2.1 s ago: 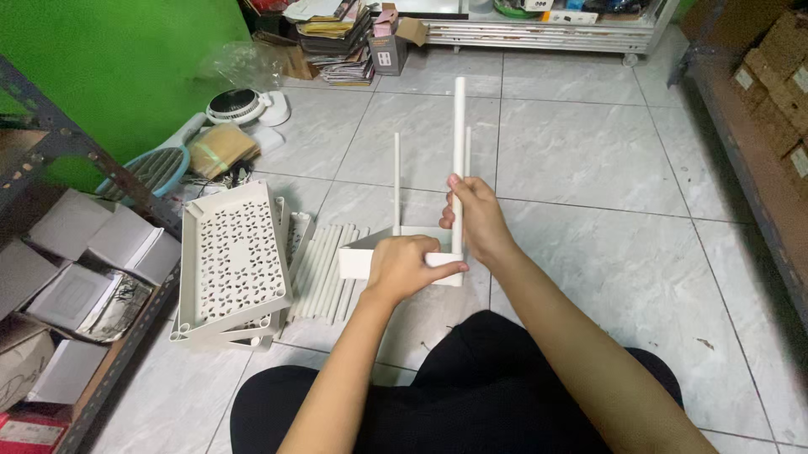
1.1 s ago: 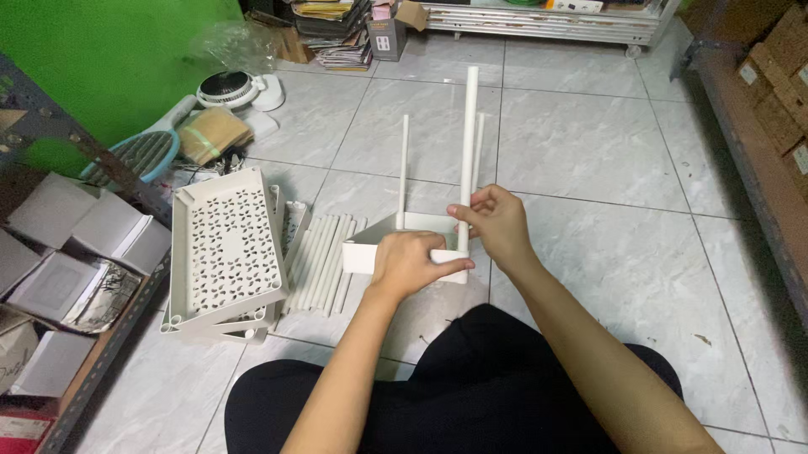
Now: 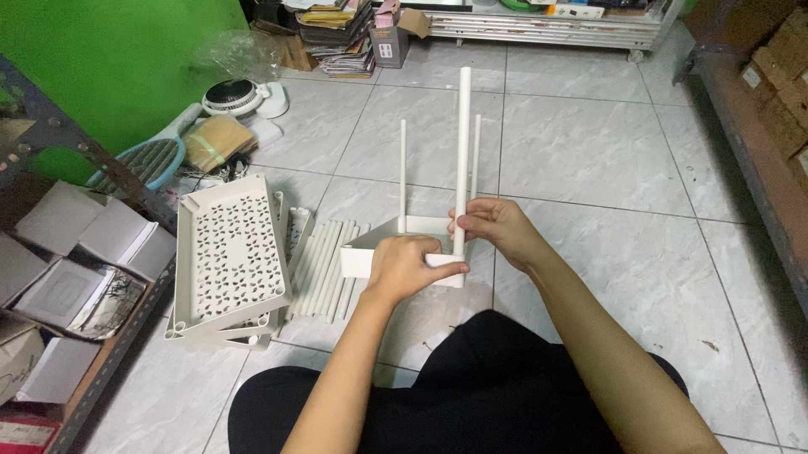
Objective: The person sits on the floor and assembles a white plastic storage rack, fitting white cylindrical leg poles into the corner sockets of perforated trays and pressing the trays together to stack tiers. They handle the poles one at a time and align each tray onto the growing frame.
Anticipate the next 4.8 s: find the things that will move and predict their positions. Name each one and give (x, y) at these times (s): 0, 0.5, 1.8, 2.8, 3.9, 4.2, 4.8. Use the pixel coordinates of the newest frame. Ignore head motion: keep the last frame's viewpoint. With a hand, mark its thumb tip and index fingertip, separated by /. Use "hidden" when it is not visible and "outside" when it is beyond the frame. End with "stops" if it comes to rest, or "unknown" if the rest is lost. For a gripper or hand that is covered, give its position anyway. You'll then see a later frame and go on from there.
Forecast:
white perforated tray: (403, 251) (406, 248) (441, 240) stops
white plastic pole: (462, 161) (464, 159) (491, 183) (463, 215) (362, 256) (358, 261) (358, 261)
white plastic pole: (476, 166) (479, 165) (478, 137) stops
white plastic pole: (403, 169) (406, 167) (403, 141) (399, 140) (405, 144) stops
left hand: (467, 271)/(437, 261) (470, 268)/(440, 258) (483, 289)/(478, 281) (473, 298)/(469, 293) (351, 281)/(345, 263) (350, 284)/(348, 264) (359, 282)/(357, 266)
right hand: (460, 220)/(452, 216) (456, 227)/(457, 220) (485, 235)/(471, 219) (468, 260)/(460, 246) (362, 290)/(370, 277) (360, 289)/(369, 270) (374, 283)/(374, 260)

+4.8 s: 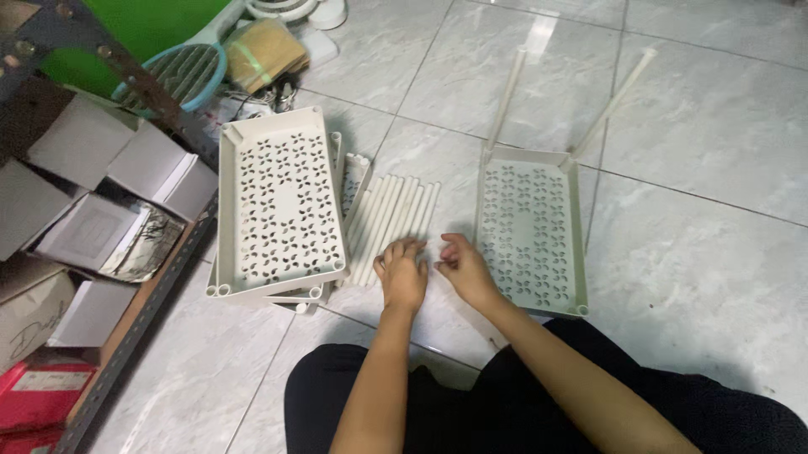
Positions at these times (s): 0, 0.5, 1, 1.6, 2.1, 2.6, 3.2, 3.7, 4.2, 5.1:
white perforated tray: (532, 232) (532, 232) (528, 232) (520, 230) (555, 244) (555, 239) (551, 249) (557, 242) (566, 246) (583, 259)
white plastic pole: (612, 103) (612, 103) (619, 107) (635, 104) (693, 123) (693, 125) (699, 152) (674, 144) (657, 154) (587, 164)
white plastic pole: (506, 100) (506, 100) (514, 91) (533, 90) (599, 119) (614, 121) (649, 131) (680, 97) (702, 105) (739, 151)
left hand: (425, 264)/(424, 244) (522, 298)/(528, 278) (528, 316)/(542, 312) (560, 315)/(544, 305) (549, 318)/(533, 305) (558, 286)/(549, 269) (540, 295)/(533, 273) (579, 298)/(580, 279) (575, 303)/(576, 285) (584, 271)/(589, 284)
right hand: (440, 265)/(443, 238) (595, 273)/(575, 255) (591, 305)/(592, 301) (564, 301)/(561, 288) (583, 295)/(588, 277) (565, 290)/(569, 270) (613, 292)/(623, 276) (633, 291)/(638, 275) (736, 241)/(687, 253) (627, 259)/(608, 258)

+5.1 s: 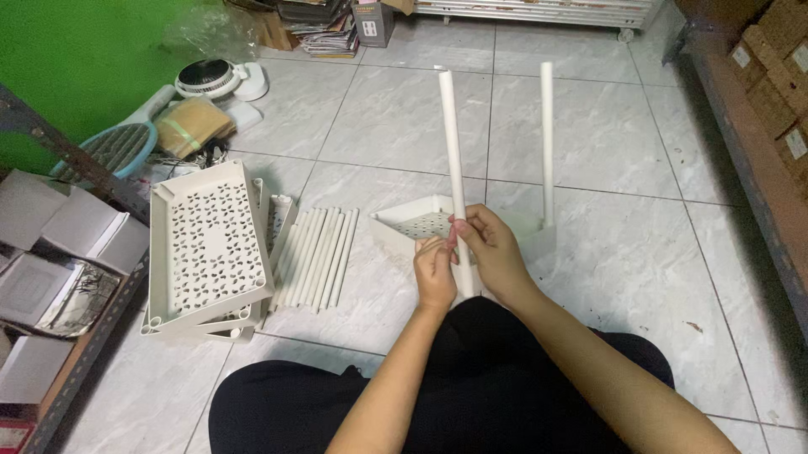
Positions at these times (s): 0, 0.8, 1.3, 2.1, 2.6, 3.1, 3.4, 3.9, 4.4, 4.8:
white perforated tray: (463, 242) (471, 244) (468, 241) (463, 241) (464, 240) (462, 241) (461, 240) (446, 237) (438, 234) (435, 231)
white plastic pole: (454, 170) (448, 174) (426, 160) (403, 158) (407, 158) (402, 163) (415, 161) (445, 173) (453, 212) (451, 219)
white plastic pole: (548, 144) (563, 162) (548, 145) (528, 137) (532, 138) (529, 146) (531, 145) (552, 189) (547, 223) (535, 236)
left hand: (445, 244)/(455, 255) (441, 247)/(447, 265) (426, 228)/(432, 251) (409, 225)/(427, 242) (412, 223)/(429, 241) (406, 229)/(424, 247) (404, 232)/(427, 235) (425, 244)/(423, 268) (430, 260)/(424, 278) (432, 271)/(425, 284)
right hand: (456, 224)/(448, 227) (460, 169)/(450, 210) (424, 183)/(428, 188) (406, 229)/(429, 224) (412, 222)/(423, 221) (411, 234)/(404, 231) (420, 230)/(407, 215) (447, 228)/(435, 221) (460, 252)/(453, 248) (454, 260)/(454, 255)

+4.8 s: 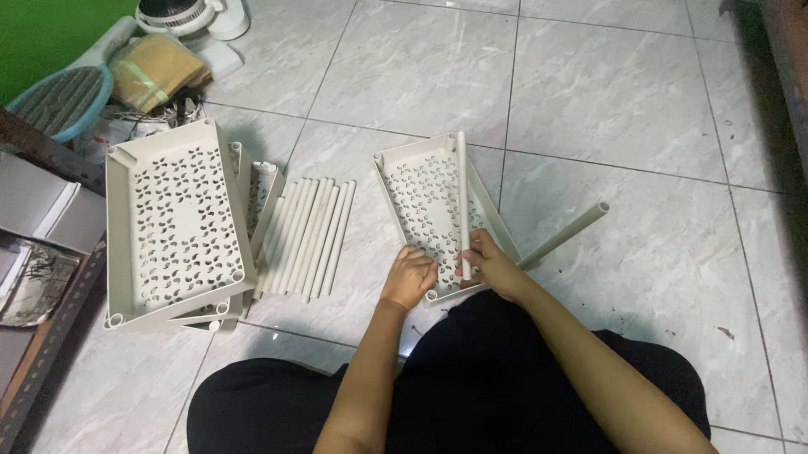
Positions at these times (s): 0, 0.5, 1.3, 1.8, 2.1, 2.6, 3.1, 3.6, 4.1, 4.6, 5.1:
white plastic pole: (463, 206) (456, 202) (352, 234) (346, 223) (344, 237) stops
white plastic pole: (563, 236) (557, 241) (545, 231) (545, 231) (545, 231) (545, 231) (548, 230) (504, 246) (489, 251) stops
left hand: (438, 264)/(429, 278) (439, 271)/(433, 272) (333, 251)/(321, 226) (341, 256)/(329, 231) (342, 257)/(331, 232) (397, 267)/(395, 239) (465, 286)/(481, 276) (441, 278)/(449, 269) (461, 287)/(452, 279) stops
right hand: (463, 252)/(464, 245) (450, 249)/(451, 240) (350, 262)/(358, 254) (350, 260)/(355, 242) (348, 261)/(357, 241) (415, 252)/(421, 223) (516, 263)/(516, 252) (489, 262)/(504, 254) (468, 245)/(475, 265) (474, 250)/(477, 253) (466, 247)/(484, 266)

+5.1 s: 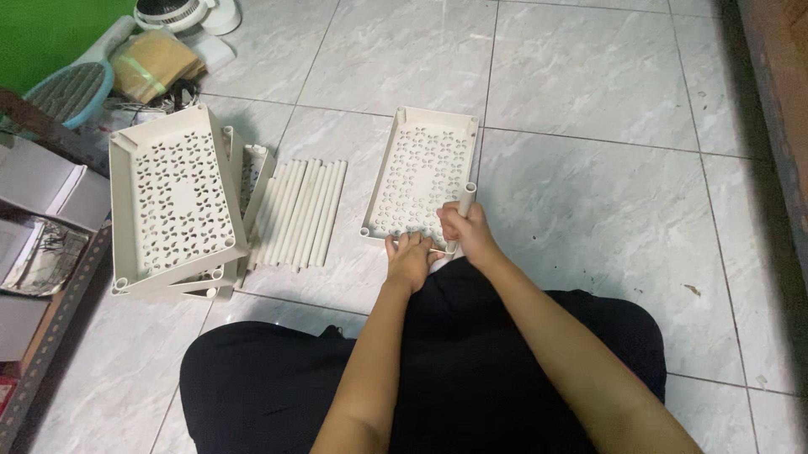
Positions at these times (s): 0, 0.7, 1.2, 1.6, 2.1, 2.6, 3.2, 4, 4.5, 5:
right hand: (440, 211)/(457, 228) (443, 199)/(447, 220) (443, 218)/(458, 222) (447, 221)/(459, 212) (451, 220)/(456, 210) (440, 198)/(452, 217) (445, 196)/(446, 212) (445, 227)/(459, 217) (454, 227)/(454, 217) (448, 233)/(461, 226)

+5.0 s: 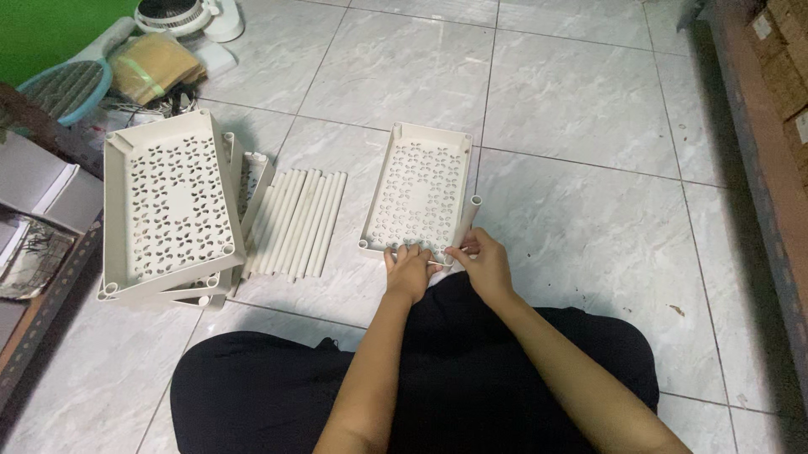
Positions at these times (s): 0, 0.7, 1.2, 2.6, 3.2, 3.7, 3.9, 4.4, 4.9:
white plastic pole: (462, 230) (463, 230) (461, 233) (365, 197) (338, 205) (345, 208) (344, 207) hidden hidden
left hand: (440, 268)/(430, 262) (441, 266)/(431, 259) (440, 268)/(431, 260) (336, 228)/(339, 219) (325, 237)/(324, 220) (328, 241)/(326, 222) (330, 241)/(327, 223) (372, 235)/(375, 212) (373, 243)/(385, 218)
right hand: (447, 250)/(460, 244) (444, 255)/(456, 241) (454, 256)/(445, 248) (357, 224)/(365, 200) (328, 225)/(332, 210) (337, 238)/(347, 211) (336, 237)/(340, 215) (424, 229)/(441, 193) (455, 248)/(460, 211)

